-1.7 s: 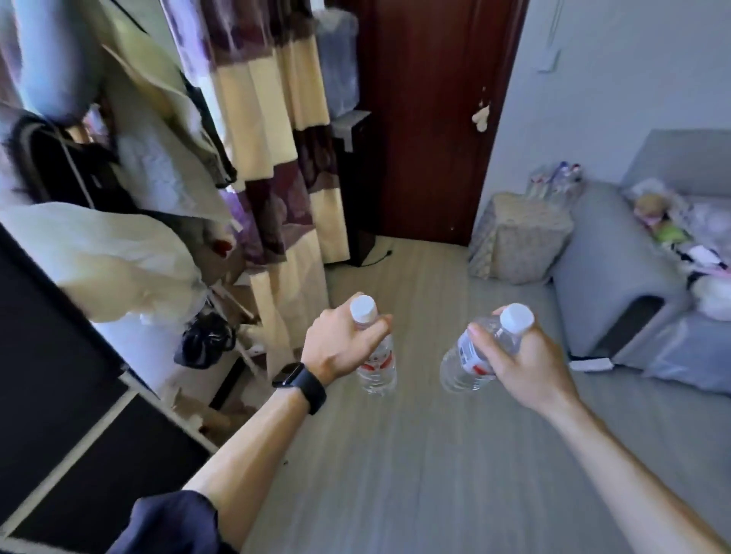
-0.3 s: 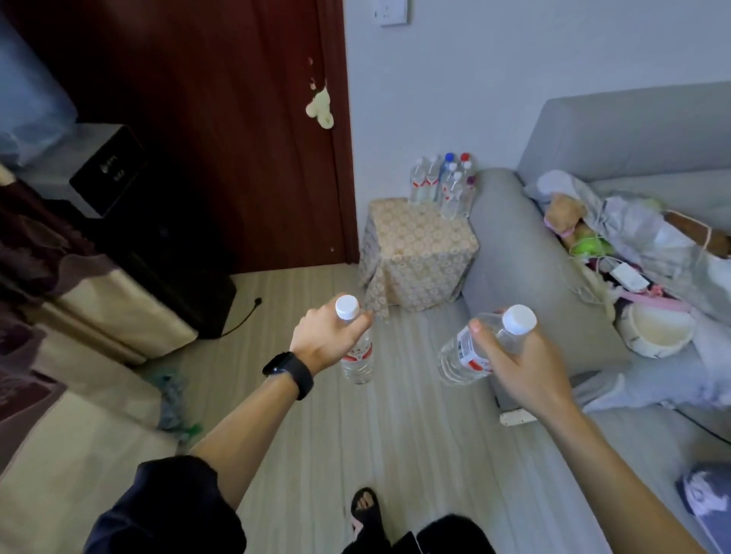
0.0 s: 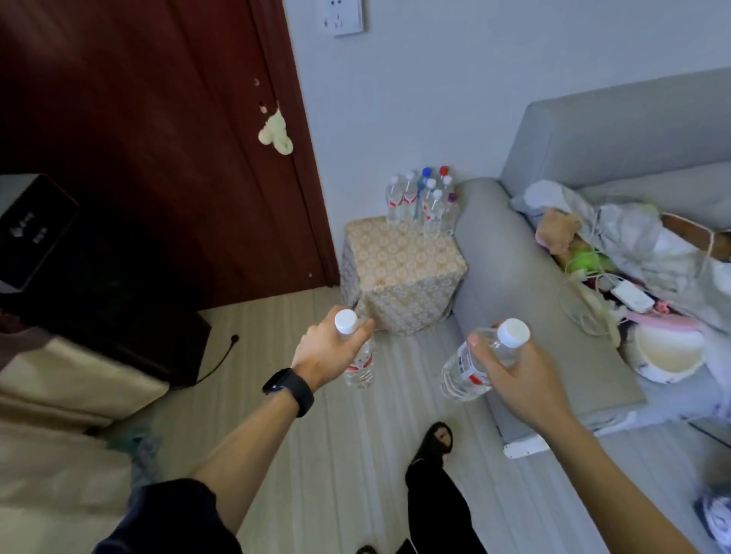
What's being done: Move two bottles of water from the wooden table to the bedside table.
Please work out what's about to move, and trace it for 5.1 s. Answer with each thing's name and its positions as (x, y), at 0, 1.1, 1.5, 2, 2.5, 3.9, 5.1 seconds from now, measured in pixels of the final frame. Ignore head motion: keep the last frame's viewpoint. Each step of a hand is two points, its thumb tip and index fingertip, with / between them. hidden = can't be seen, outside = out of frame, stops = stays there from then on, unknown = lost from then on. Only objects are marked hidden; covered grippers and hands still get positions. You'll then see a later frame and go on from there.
small white-capped water bottle: (355, 352) (400, 202) (395, 215) (393, 227) (393, 226) (399, 198) (399, 195)
small white-capped water bottle: (480, 363) (444, 183) (434, 200) (430, 216) (428, 210) (414, 182) (416, 151)
left hand: (371, 320)/(356, 324) (411, 193)/(401, 199) (406, 209)/(396, 211) (404, 226)/(390, 223) (398, 228)/(393, 225) (404, 202)/(394, 195) (396, 177)/(388, 171)
right hand: (476, 337)/(489, 341) (435, 192)/(446, 188) (423, 209)/(433, 208) (423, 229)/(433, 225) (428, 219)/(438, 215) (412, 189)/(417, 185) (430, 160)/(430, 162)

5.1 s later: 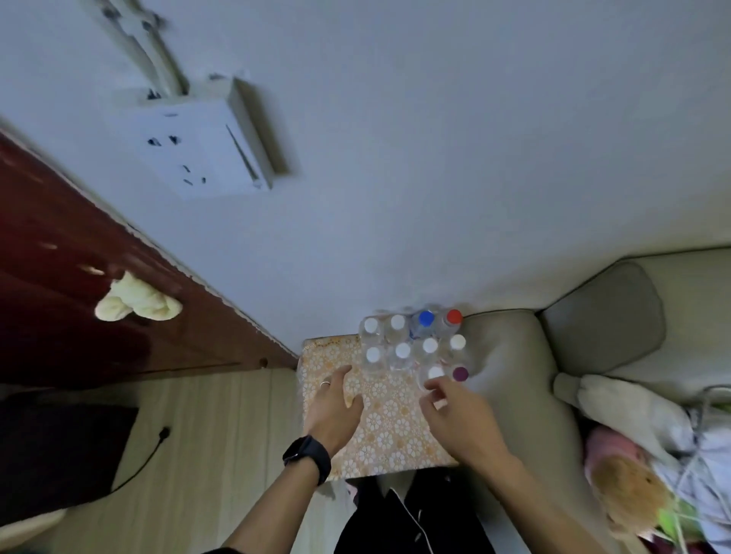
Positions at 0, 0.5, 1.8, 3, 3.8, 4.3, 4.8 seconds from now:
left hand: (358, 391)/(350, 363) (309, 424)/(293, 394) unknown
right hand: (422, 395)/(424, 382) (403, 386)/(397, 378) unknown

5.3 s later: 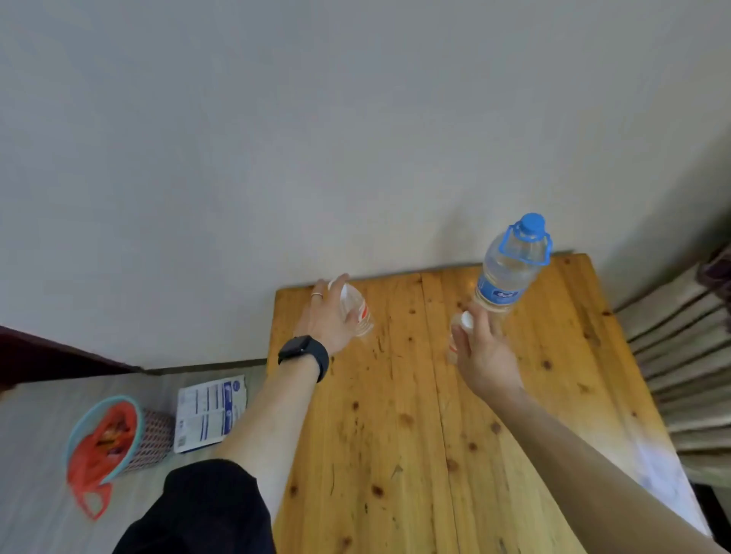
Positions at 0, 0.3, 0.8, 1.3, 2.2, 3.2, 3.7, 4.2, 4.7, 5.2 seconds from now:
small white-capped water bottle: (353, 307) (358, 322) (362, 463) (356, 523) (367, 521) outside hidden hidden hidden hidden
small white-capped water bottle: (461, 335) (464, 336) (439, 466) (429, 540) (436, 549) hidden hidden hidden hidden hidden
left hand: (354, 309)/(345, 276) (346, 316)/(352, 307) (339, 477)/(352, 467) outside/(345, 521) outside/(353, 536) unknown
right hand: (456, 329)/(463, 306) (462, 325)/(470, 305) (445, 473)/(449, 443) outside/(430, 537) outside/(423, 553) unknown

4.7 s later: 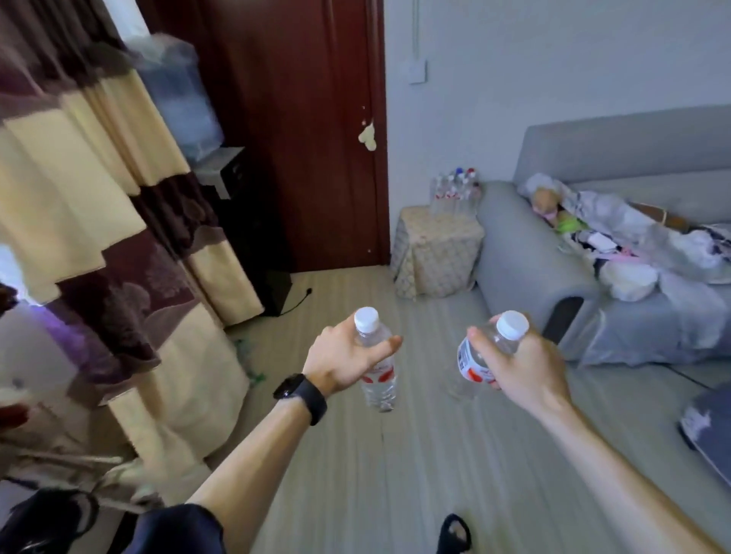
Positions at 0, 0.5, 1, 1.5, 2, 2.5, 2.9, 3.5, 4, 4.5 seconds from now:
small white-capped water bottle: (376, 363) (426, 235) (430, 170) (448, 152) (444, 171) (438, 191) (443, 198) (442, 192) (442, 188) (442, 186)
small white-capped water bottle: (482, 358) (499, 228) (486, 161) (490, 145) (478, 159) (464, 187) (460, 196) (459, 195) (457, 187) (453, 185)
left hand: (400, 334)/(378, 338) (444, 214)/(425, 226) (444, 155)/(431, 163) (458, 137)/(446, 149) (452, 163)/(441, 168) (447, 188)/(439, 191) (450, 196)/(443, 197) (447, 194)/(443, 189) (446, 189)/(442, 188) (446, 186)/(442, 186)
right hand: (472, 327)/(493, 330) (491, 209)/(507, 216) (483, 144)/(495, 156) (485, 133)/(494, 141) (471, 155)/(479, 156) (458, 181)/(462, 187) (455, 193)/(460, 197) (457, 193)/(463, 194) (455, 184)/(461, 187) (451, 183)/(457, 184)

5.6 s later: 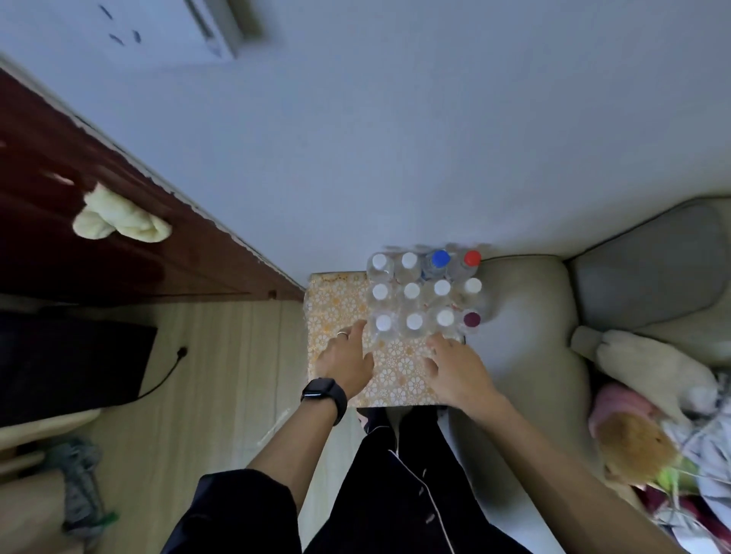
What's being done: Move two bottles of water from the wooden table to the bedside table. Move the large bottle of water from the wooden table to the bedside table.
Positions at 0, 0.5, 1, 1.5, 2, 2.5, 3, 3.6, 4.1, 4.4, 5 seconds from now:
left hand: (369, 351)/(362, 318) (330, 333)/(322, 297) (144, 448)/(116, 408) unknown
right hand: (427, 357)/(430, 343) (422, 335)/(413, 314) (270, 368)/(250, 337) unknown

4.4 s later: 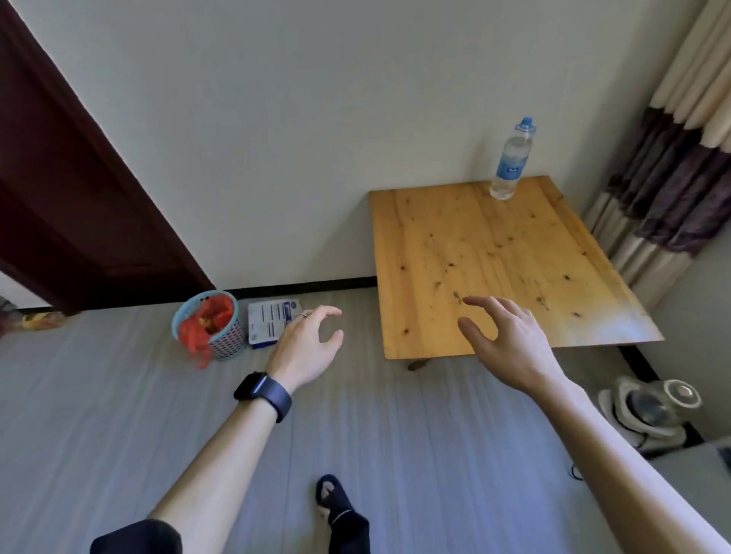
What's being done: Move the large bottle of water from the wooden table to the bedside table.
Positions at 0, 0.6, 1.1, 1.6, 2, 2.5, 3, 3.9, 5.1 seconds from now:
large blue-capped water bottle: (512, 161) (512, 161) (512, 161) (512, 161) (512, 161) (511, 160) (505, 159) (416, 230) outside
left hand: (339, 331)/(340, 312) (297, 220)/(302, 217) (349, 166)/(354, 167) (427, 144)/(435, 146) (495, 123)/(499, 118) (524, 138)/(527, 132) (518, 136)/(519, 137) (424, 195)/(437, 214) unknown
right hand: (463, 321)/(465, 299) (377, 206)/(383, 204) (393, 156)/(401, 159) (450, 139)/(463, 144) (495, 149)/(511, 154) (494, 157)/(525, 165) (490, 152)/(513, 158) (405, 207)/(415, 228) outside

